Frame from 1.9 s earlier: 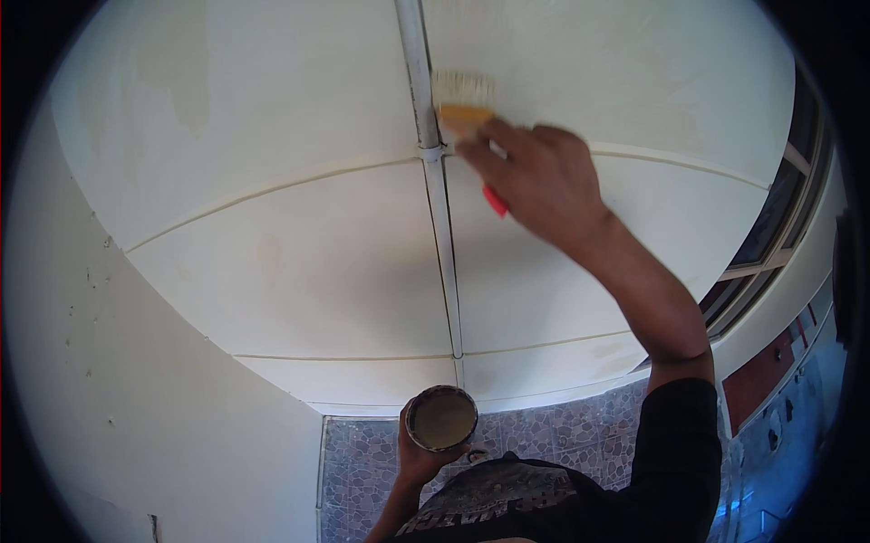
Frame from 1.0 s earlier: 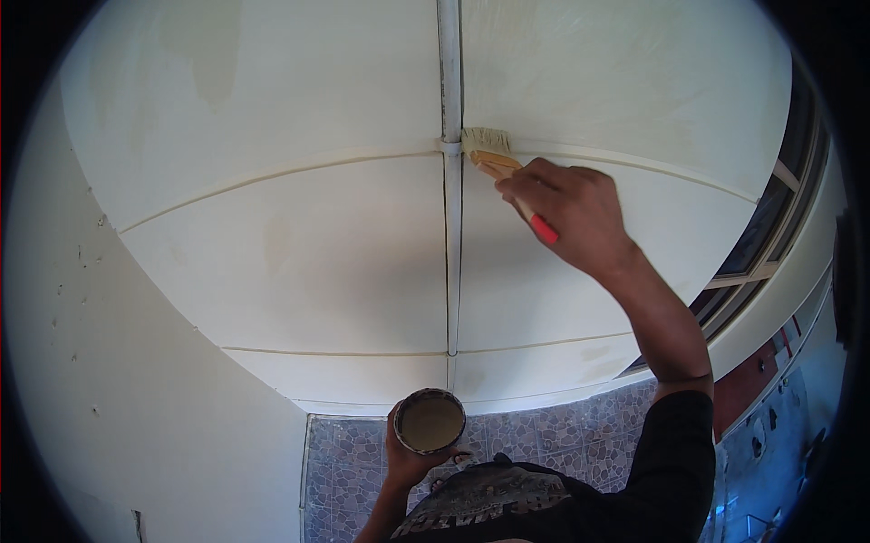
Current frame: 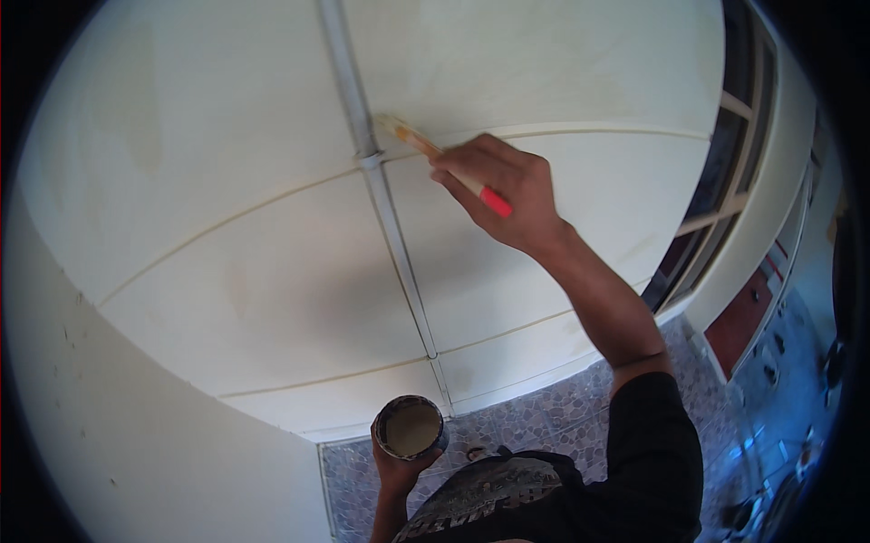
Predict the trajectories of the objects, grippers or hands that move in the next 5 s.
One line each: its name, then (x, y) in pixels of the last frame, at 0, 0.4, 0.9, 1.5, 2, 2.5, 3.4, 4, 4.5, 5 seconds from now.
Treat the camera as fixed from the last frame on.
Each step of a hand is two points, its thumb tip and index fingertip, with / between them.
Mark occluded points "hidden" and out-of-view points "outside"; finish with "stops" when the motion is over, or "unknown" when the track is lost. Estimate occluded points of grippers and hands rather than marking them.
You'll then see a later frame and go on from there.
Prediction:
wooden paintbrush with red tip: (442, 160) (626, 123) (522, 140) (670, 133) (521, 167) (618, 238) (651, 124) (681, 134) (682, 130) (654, 135)
open paint can: (412, 429) (412, 422) (413, 412) (415, 417) (431, 404) (462, 408) (536, 358) (540, 359) (547, 364) (540, 369)
left hand: (442, 452)/(393, 414) (442, 448)/(402, 407) (438, 441)/(405, 396) (439, 446)/(405, 400) (453, 438)/(421, 386) (485, 438)/(450, 391) (561, 381)/(519, 345) (567, 382)/(527, 347) (572, 386)/(536, 352) (569, 387)/(528, 358)
right hand: (446, 177)/(436, 161) (626, 128)/(626, 122) (516, 155)/(518, 143) (670, 134)/(676, 130) (519, 184)/(519, 174) (617, 245)/(617, 239) (649, 128)/(653, 121) (675, 140)/(680, 131) (680, 132)/(684, 128) (650, 148)/(656, 141)

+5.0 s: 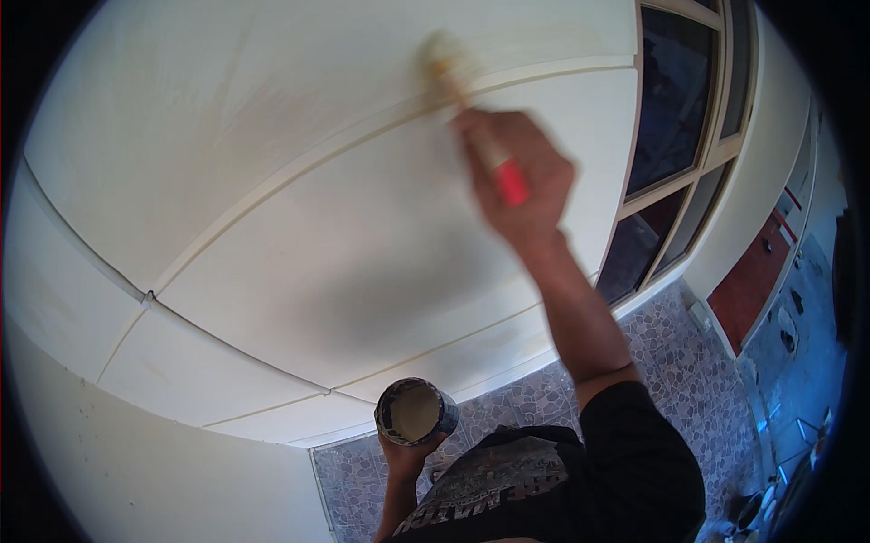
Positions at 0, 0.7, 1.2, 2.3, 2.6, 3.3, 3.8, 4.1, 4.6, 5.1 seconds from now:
wooden paintbrush with red tip: (468, 109) (598, 96) (670, 255) (619, 213) (386, 316) (621, 270) (606, 350) (571, 372) (396, 417) (397, 407)
open paint can: (415, 413) (398, 435) (398, 437) (401, 442) (397, 442) (335, 456) (323, 454) (336, 457) (351, 467) (359, 465)
left hand: (446, 433)/(406, 398) (428, 453)/(389, 423) (428, 455)/(387, 426) (433, 460)/(391, 432) (428, 458)/(387, 432) (367, 476)/(330, 446) (348, 475)/(322, 448) (359, 481)/(323, 444) (374, 491)/(326, 448) (380, 488)/(340, 449)
right hand: (470, 133)/(467, 120) (593, 98)/(604, 86) (676, 260)/(679, 259) (614, 218)/(620, 217) (392, 334)/(393, 326) (637, 272)/(634, 268) (643, 358)/(618, 348) (620, 384)/(570, 381) (421, 407)/(403, 402) (408, 387)/(401, 391)

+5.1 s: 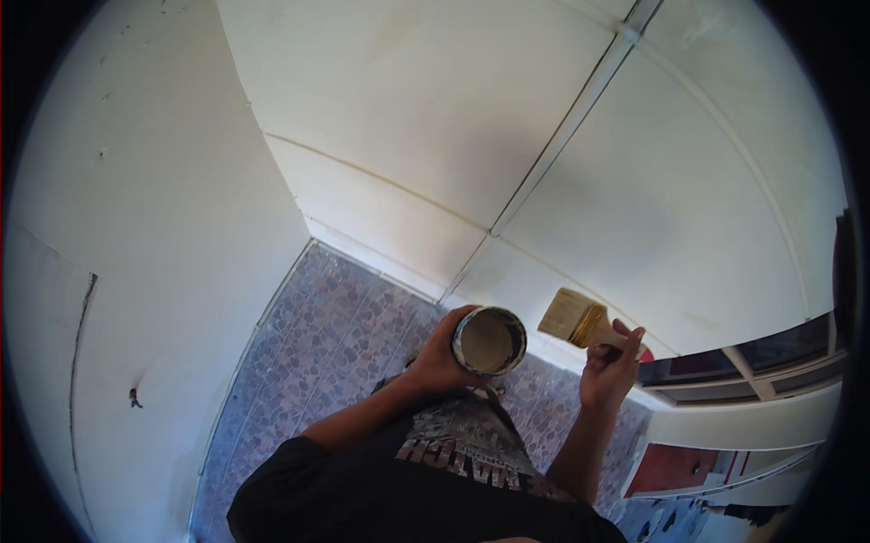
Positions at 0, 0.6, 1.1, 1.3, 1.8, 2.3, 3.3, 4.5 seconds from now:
wooden paintbrush with red tip: (598, 330) (574, 319) (575, 314) (574, 312) (573, 303) (559, 291) (558, 295) (569, 312)
open paint can: (489, 342) (490, 340) (492, 337) (491, 334) (494, 330) (487, 325) (483, 326) (492, 339)
left hand: (491, 379)/(479, 309) (491, 376)/(481, 310) (494, 373)/(480, 307) (497, 372)/(480, 305) (502, 366)/(482, 301) (498, 361)/(470, 299) (495, 362)/(470, 299) (496, 374)/(477, 310)
right hand: (643, 330)/(613, 322) (616, 313)/(590, 309) (611, 306)/(588, 303) (611, 304)/(587, 301) (607, 294)/(584, 291) (597, 278)/(572, 277) (593, 283)/(569, 285) (613, 306)/(585, 302)

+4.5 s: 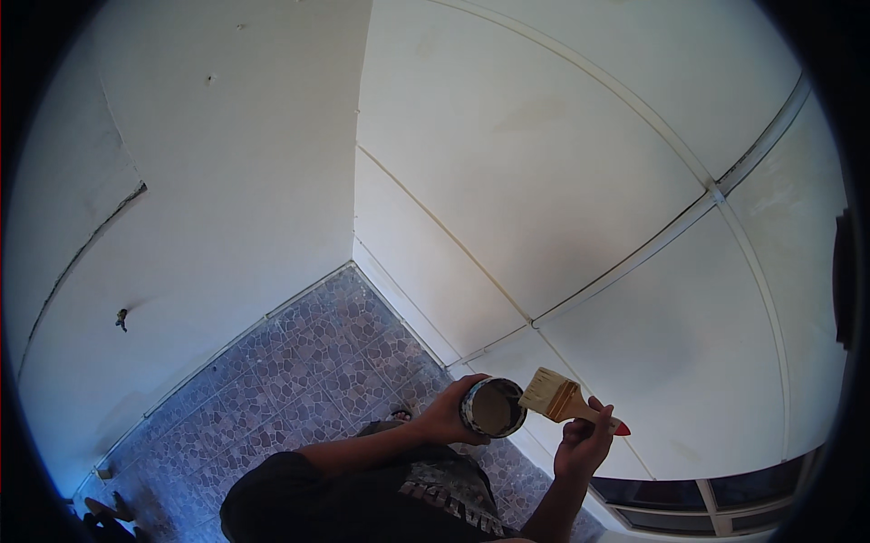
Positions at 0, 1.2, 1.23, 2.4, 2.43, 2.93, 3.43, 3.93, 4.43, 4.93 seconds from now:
wooden paintbrush with red tip: (572, 403) (563, 422) (561, 427) (390, 434) (385, 427) (353, 370) (365, 372) (357, 384) (356, 383) (350, 383)
open paint can: (493, 407) (480, 427) (478, 431) (369, 419) (366, 414) (333, 365) (334, 359) (337, 368) stops
left hand: (485, 440)/(489, 377) (474, 459)/(476, 395) (472, 463)/(474, 400) (366, 453)/(364, 377) (362, 448)/(361, 372) (330, 399)/(326, 324) (332, 392)/(330, 322) (333, 400)/(333, 335) stops
right hand: (614, 407)/(590, 399) (607, 425)/(583, 415) (604, 431)/(580, 420) (381, 428)/(386, 424) (376, 421)/(381, 418) (348, 358)/(354, 364) (378, 367)/(377, 366) (370, 381)/(367, 376) (364, 379)/(365, 376) (357, 379)/(359, 378)

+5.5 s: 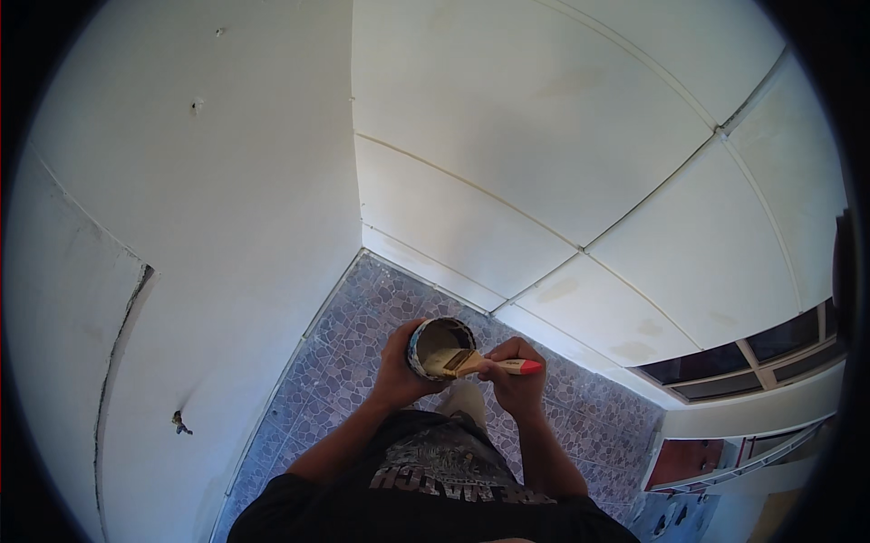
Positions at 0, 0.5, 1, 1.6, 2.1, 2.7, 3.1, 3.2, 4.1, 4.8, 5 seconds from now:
wooden paintbrush with red tip: (478, 364) (457, 313) (429, 214) (413, 202) (420, 206) (408, 204) (398, 205) (397, 204) (404, 186) (399, 176) (406, 167)
open paint can: (442, 349) (426, 318) (399, 240) (389, 208) (380, 209) (363, 204) (356, 198) (353, 195) (362, 183) (365, 180) (370, 176)
left hand: (448, 380)/(424, 323) (434, 351)/(406, 292) (407, 268)/(380, 216) (397, 237)/(373, 188) (385, 239)/(368, 187) (374, 234)/(353, 183) (368, 227)/(347, 178) (365, 227)/(345, 176) (372, 212)/(350, 164) (377, 206)/(353, 164) (381, 201)/(355, 161)
right hand: (476, 362)/(491, 361) (463, 309)/(474, 313) (456, 200)/(444, 219) (420, 213)/(433, 203) (439, 203)/(445, 215) (443, 203)/(427, 205) (429, 209)/(422, 207) (423, 209)/(421, 208) (409, 195)/(408, 194) (406, 187)/(414, 180) (417, 174)/(421, 172)

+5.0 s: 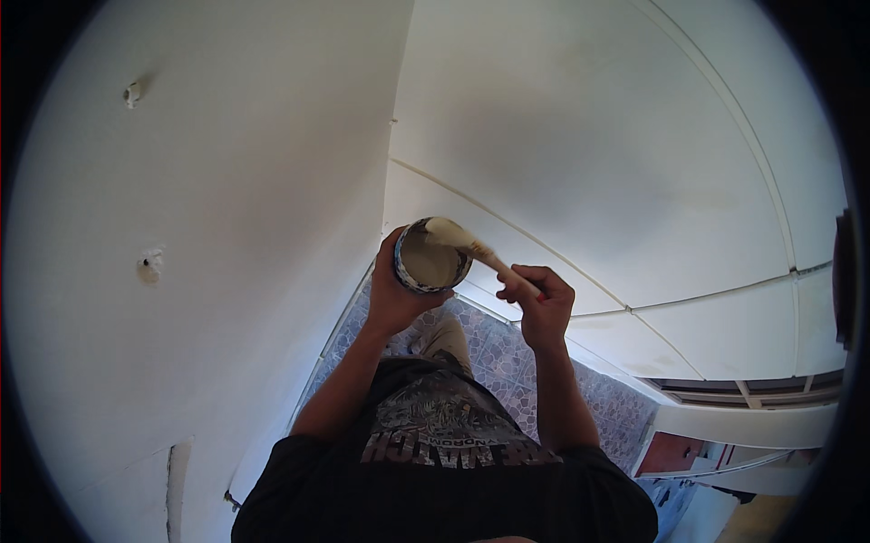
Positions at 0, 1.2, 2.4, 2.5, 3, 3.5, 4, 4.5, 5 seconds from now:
wooden paintbrush with red tip: (489, 259) (524, 219) (577, 85) (580, 87) (476, 168) (637, 108) (491, 191) (664, 135) (484, 193)
open paint can: (432, 255) (449, 242) (398, 278) stops
left hand: (450, 294)/(409, 228) (464, 283)/(430, 214) (420, 318)/(378, 251) stops
right hand: (507, 278)/(507, 266) (551, 234)/(539, 225) (572, 103)/(572, 97) (573, 108)/(569, 100) (479, 183)/(475, 177) (622, 118)/(627, 115) (492, 205)/(490, 198) (643, 143)/(647, 135) (478, 213)/(475, 203)

